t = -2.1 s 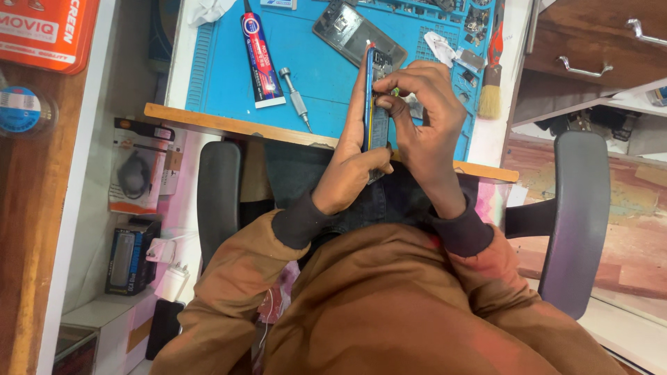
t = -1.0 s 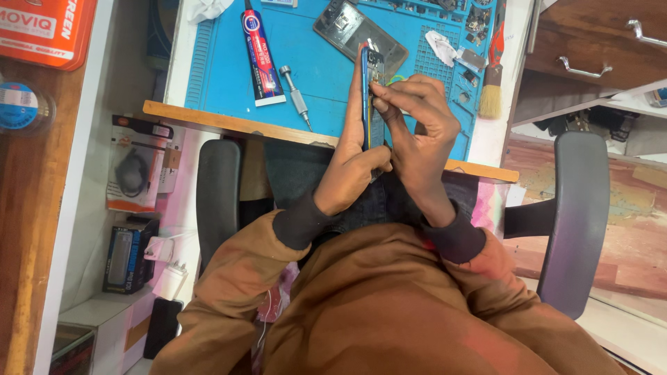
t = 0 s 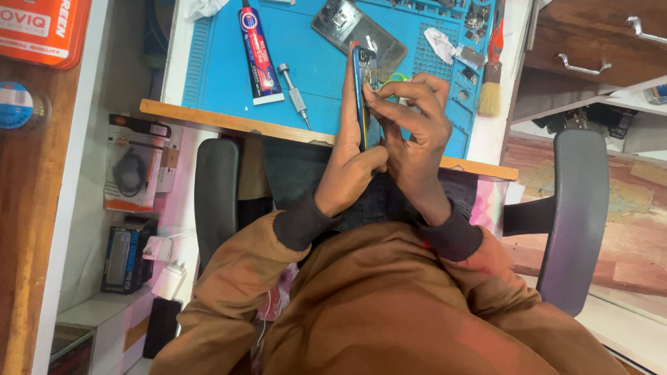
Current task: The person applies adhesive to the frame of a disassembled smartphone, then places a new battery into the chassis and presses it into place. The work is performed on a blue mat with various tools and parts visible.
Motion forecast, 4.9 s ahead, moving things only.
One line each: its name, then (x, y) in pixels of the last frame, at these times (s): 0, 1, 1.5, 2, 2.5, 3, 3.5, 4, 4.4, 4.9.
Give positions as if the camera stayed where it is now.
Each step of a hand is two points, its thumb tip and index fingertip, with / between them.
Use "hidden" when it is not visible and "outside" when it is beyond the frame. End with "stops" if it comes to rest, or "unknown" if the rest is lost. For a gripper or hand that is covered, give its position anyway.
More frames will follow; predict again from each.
opened blue smartphone with exposed battery: (367, 112) (367, 113) (369, 114) (375, 117) (372, 117) (370, 117) (366, 119) (376, 116) (386, 125) (381, 127)
left hand: (377, 154)/(350, 62) (373, 156)/(351, 61) (375, 161)/(350, 66) (380, 163)/(359, 67) (377, 165)/(351, 64) (380, 162)/(353, 71) (377, 161)/(345, 65) (378, 160)/(356, 73) (388, 156)/(372, 75) (376, 158)/(356, 79)
right hand: (368, 108)/(366, 90) (372, 104)/(370, 89) (373, 104)/(374, 90) (368, 106)/(379, 86) (368, 107)/(373, 91) (368, 112)/(369, 95) (369, 114)/(363, 96) (385, 107)/(405, 68) (384, 102)/(402, 44) (366, 108)/(389, 48)

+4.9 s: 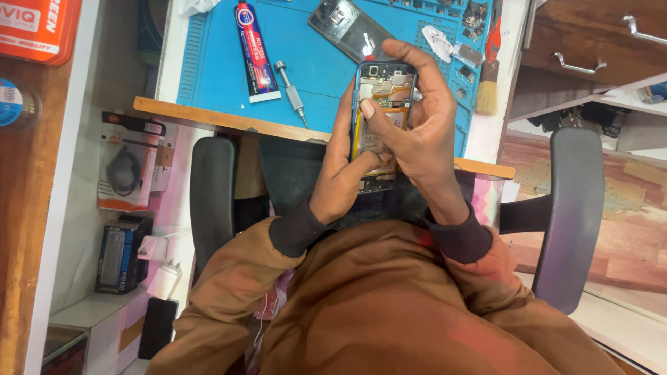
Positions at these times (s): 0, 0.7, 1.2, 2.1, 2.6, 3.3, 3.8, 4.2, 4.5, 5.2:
left hand: (375, 156)/(355, 77) (390, 160)/(368, 75) (384, 160)/(361, 71) (380, 159)/(361, 73) (388, 155)/(363, 74) (377, 160)/(358, 76) (382, 161)/(361, 75) (381, 161)/(358, 76) (383, 158)/(360, 75) (388, 163)/(369, 81)
right hand: (365, 105)/(389, 45) (390, 105)/(416, 28) (413, 100)/(409, 51) (410, 105)/(404, 65) (387, 98)/(384, 93) (405, 96)/(412, 79) (396, 98)/(406, 91) (409, 103)/(411, 93) (400, 124)/(403, 96) (399, 101)/(396, 88)

